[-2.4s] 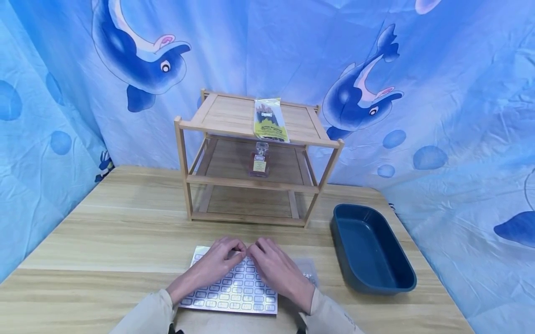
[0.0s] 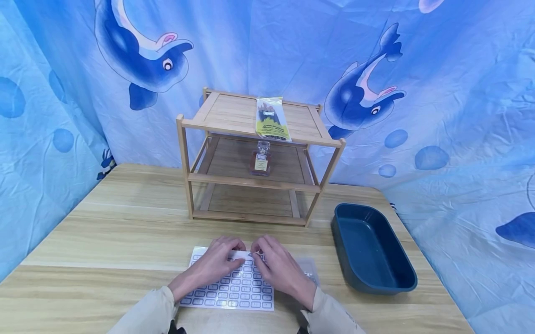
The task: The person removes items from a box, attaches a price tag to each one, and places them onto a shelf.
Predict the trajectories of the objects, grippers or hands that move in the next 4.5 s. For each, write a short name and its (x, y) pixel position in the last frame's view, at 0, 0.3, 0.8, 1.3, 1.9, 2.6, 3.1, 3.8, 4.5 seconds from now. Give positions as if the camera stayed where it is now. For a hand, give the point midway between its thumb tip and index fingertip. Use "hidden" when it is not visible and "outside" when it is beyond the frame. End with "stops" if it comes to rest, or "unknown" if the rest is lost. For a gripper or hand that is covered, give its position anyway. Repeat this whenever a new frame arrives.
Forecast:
small white price sticker: (257, 254) (257, 253) (258, 252) (256, 254) (259, 248) (261, 247) (267, 248) (277, 250) (286, 254)
left hand: (240, 259) (239, 261) (240, 260) (249, 258) (249, 255) (251, 253) (257, 253) (267, 256) (276, 258)
right hand: (247, 257) (250, 256) (253, 255) (254, 257) (256, 252) (261, 253) (268, 255) (278, 256) (287, 259)

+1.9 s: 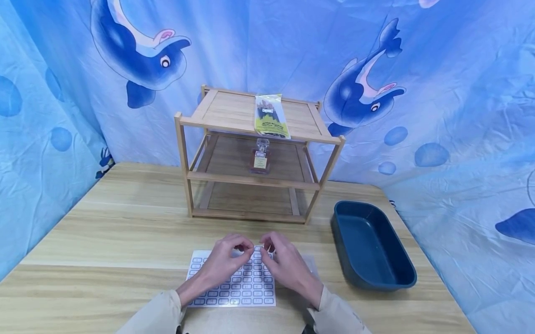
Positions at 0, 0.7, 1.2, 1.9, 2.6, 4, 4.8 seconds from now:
small white price sticker: (258, 246) (261, 245) (267, 246) (276, 249) (286, 252) (298, 257) (304, 265)
left hand: (248, 254) (250, 251) (256, 251) (267, 254) (276, 257) (288, 263) (295, 271)
right hand: (256, 250) (261, 251) (268, 253) (277, 254) (287, 257) (299, 263) (306, 271)

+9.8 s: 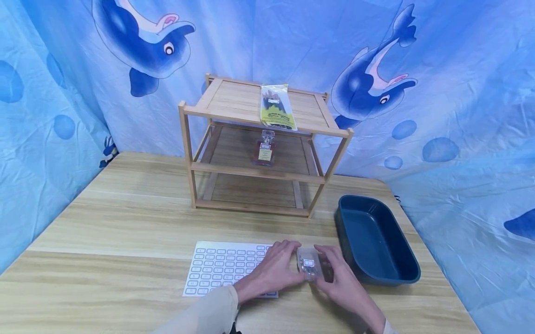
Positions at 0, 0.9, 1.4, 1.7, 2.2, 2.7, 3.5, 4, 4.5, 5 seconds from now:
small white price sticker: (309, 263) (309, 264) (308, 262) (307, 260) (301, 253) (291, 244) (287, 234) (286, 231) stops
small clear plastic box: (308, 263) (309, 264) (308, 262) (307, 260) (302, 254) (292, 245) (289, 235) (288, 233) stops
left hand: (302, 263) (300, 265) (300, 263) (297, 260) (290, 252) (279, 244) (199, 177) (179, 165) (181, 161) (182, 161)
right hand: (310, 265) (306, 266) (305, 266) (305, 262) (301, 257) (292, 248) (288, 238) (287, 235) unknown

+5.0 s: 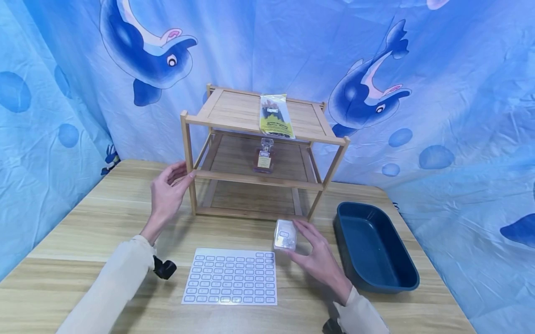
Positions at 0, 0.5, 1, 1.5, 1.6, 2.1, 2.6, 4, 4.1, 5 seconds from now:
small white price sticker: (283, 234) (281, 230) (276, 220) (273, 211) (272, 210) (271, 205) (264, 203) (257, 198) stops
small clear plastic box: (285, 235) (283, 232) (278, 222) (274, 213) (274, 212) (272, 206) (266, 205) (259, 200) stops
right hand: (284, 238) (282, 234) (277, 225) (273, 215) (273, 214) (271, 208) (265, 205) (256, 199) stops

